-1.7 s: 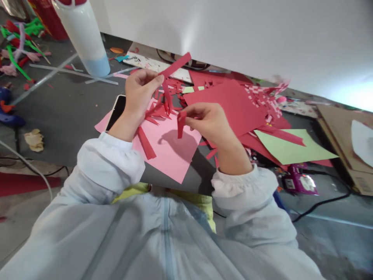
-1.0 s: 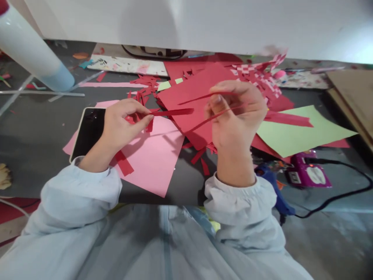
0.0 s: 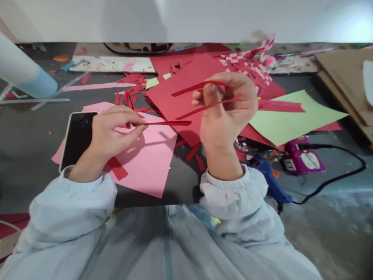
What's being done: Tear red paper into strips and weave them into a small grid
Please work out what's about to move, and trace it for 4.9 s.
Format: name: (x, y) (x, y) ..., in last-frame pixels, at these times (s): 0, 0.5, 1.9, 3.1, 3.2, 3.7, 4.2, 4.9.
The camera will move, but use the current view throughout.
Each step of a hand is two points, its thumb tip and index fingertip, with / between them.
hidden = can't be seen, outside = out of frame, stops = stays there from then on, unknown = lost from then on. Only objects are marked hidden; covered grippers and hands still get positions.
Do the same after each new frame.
red paper strip weave: (160, 123) (160, 122) (161, 127) (161, 127) (161, 127) (155, 125) (155, 121) (149, 121)
folded red paper strip: (210, 95) (209, 96) (207, 98) (198, 103) (195, 104) (168, 120) (165, 118) (153, 129)
right hand: (210, 86)/(204, 85) (211, 82)/(206, 87) (206, 87)/(208, 86) (193, 93)/(198, 93) (190, 94)/(191, 95) (173, 116)/(164, 111) (169, 112)/(163, 110) (154, 122)/(149, 121)

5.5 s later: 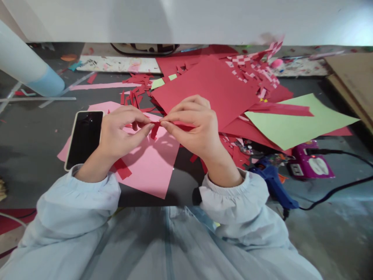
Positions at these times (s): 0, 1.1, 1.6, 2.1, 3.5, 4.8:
red paper strip weave: (154, 122) (153, 125) (148, 126) (110, 104) (118, 107) (143, 105)
folded red paper strip: (155, 131) (153, 139) (148, 139) (118, 113) (125, 112) hidden
folded red paper strip: (121, 168) (121, 168) (121, 168) (121, 168) (140, 145) (201, 95)
left hand: (155, 125)/(150, 127) (160, 132)/(152, 139) (152, 123)/(148, 128) (103, 78)/(105, 96) (117, 89)/(114, 100) (133, 110)/(134, 109)
right hand: (161, 122)/(159, 126) (164, 119)/(162, 121) (161, 118)/(159, 124) (156, 135)/(154, 137) (143, 140)/(148, 138) (205, 111)/(208, 103)

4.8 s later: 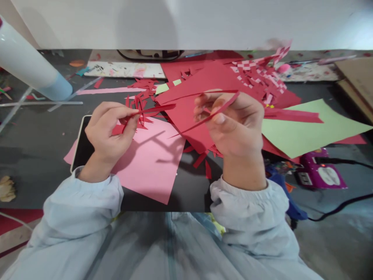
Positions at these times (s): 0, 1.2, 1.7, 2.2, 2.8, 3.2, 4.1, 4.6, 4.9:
red paper strip weave: (148, 111) (151, 115) (145, 111) (152, 116) (148, 115) (147, 116) (154, 128) (156, 130) (156, 132)
folded red paper strip: hidden hidden hidden hidden (145, 131) (147, 134) (158, 136) (159, 139) (159, 141)
folded red paper strip: (207, 107) (177, 121) (180, 145) (168, 137) (168, 123) (169, 124) (165, 136) (165, 139) (164, 141)
left hand: (138, 116)/(140, 116) (145, 120)/(145, 119) (141, 116)/(139, 115) (145, 120)/(147, 120) (142, 114)/(139, 115) (143, 111)/(137, 114) (154, 122)/(149, 125) stops
right hand: (211, 120)/(214, 112) (176, 127)/(176, 130) (177, 154)/(181, 154) (167, 135)/(174, 135) (158, 124)/(171, 121) (163, 122)/(167, 126) (158, 126)/(163, 129) (155, 128)/(162, 129) (152, 131)/(161, 134)

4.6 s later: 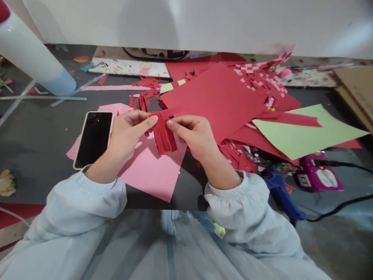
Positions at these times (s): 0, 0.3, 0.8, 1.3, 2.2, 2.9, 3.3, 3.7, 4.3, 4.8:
red paper strip weave: (161, 128) (162, 129) (161, 139) (159, 148) stops
folded red paper strip: (164, 136) (164, 138) (160, 148) (159, 155) stops
folded red paper strip: (171, 136) (170, 138) (166, 147) (164, 154) stops
looped red paper strip: (142, 103) (142, 103) (142, 103) (142, 103) (142, 103) (153, 108) (150, 110) (171, 116) (172, 127) (173, 131)
left hand: (160, 118)/(152, 124) (158, 118)/(154, 122) (158, 125)/(155, 126) (155, 136)/(154, 134) (124, 119)/(126, 120) (151, 129)/(158, 120) (155, 133)/(158, 126) (159, 124)/(165, 116) (165, 125)/(163, 121) (162, 124)/(158, 123)
right hand: (162, 124)/(167, 126) (159, 127)/(166, 132) (160, 146)/(179, 151) (164, 140)/(172, 154) (179, 114)/(178, 129) (184, 118)/(179, 123) (182, 117)/(178, 124) (175, 123)/(174, 121) (169, 127)/(171, 133) (166, 133)/(170, 136)

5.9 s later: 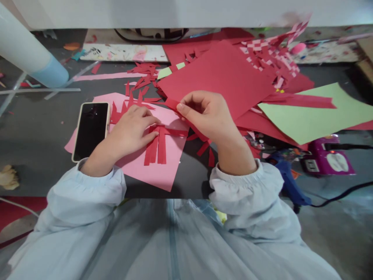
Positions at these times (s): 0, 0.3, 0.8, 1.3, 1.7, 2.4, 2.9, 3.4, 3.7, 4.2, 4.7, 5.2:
folded red paper strip: (154, 149) (155, 150) (155, 151) (158, 146) (157, 147) (159, 139) hidden hidden hidden hidden hidden hidden
folded red paper strip: (162, 146) (162, 149) (162, 149) (163, 146) (163, 146) (165, 136) hidden hidden hidden hidden hidden hidden
looped red paper strip: (182, 114) (180, 111) (178, 111) (176, 111) (171, 121) (169, 115) (165, 131) (166, 139) (167, 147) stops
left hand: (157, 131)/(159, 126) (159, 134)/(162, 128) (159, 135)/(162, 131) (156, 129)/(154, 127) (148, 131)/(142, 138) (149, 126)/(145, 131) (147, 134)/(148, 135) (152, 131)/(154, 133) (152, 133)/(151, 133) (152, 135)/(152, 133) (152, 136)/(152, 133) (155, 130)/(153, 133)
right hand: (174, 107)/(180, 113) (175, 106)/(179, 114) (175, 107)/(178, 114) (171, 107)/(178, 115) (167, 120)/(173, 126) (169, 113)/(173, 121) (167, 127)/(177, 136) (168, 133)/(178, 141) (167, 141)/(179, 148) (167, 145)/(178, 154) stops

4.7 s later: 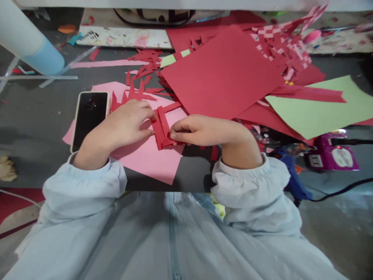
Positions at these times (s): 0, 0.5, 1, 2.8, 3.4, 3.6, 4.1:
looped red paper strip: (169, 142) (170, 141) (173, 140) (165, 136) (162, 131) (163, 131) (166, 130)
left hand: (153, 129)/(153, 126) (157, 122)/(153, 125) (154, 124)/(153, 125) (149, 127)/(152, 126) (153, 125)/(152, 125) (155, 128)/(152, 125) (154, 128)/(152, 125)
right hand: (169, 137)/(179, 146) (169, 136)/(178, 145) (173, 136)/(186, 146) (163, 130)/(162, 128) (160, 125)/(162, 122) (163, 122)/(165, 124) (176, 128)/(174, 128)

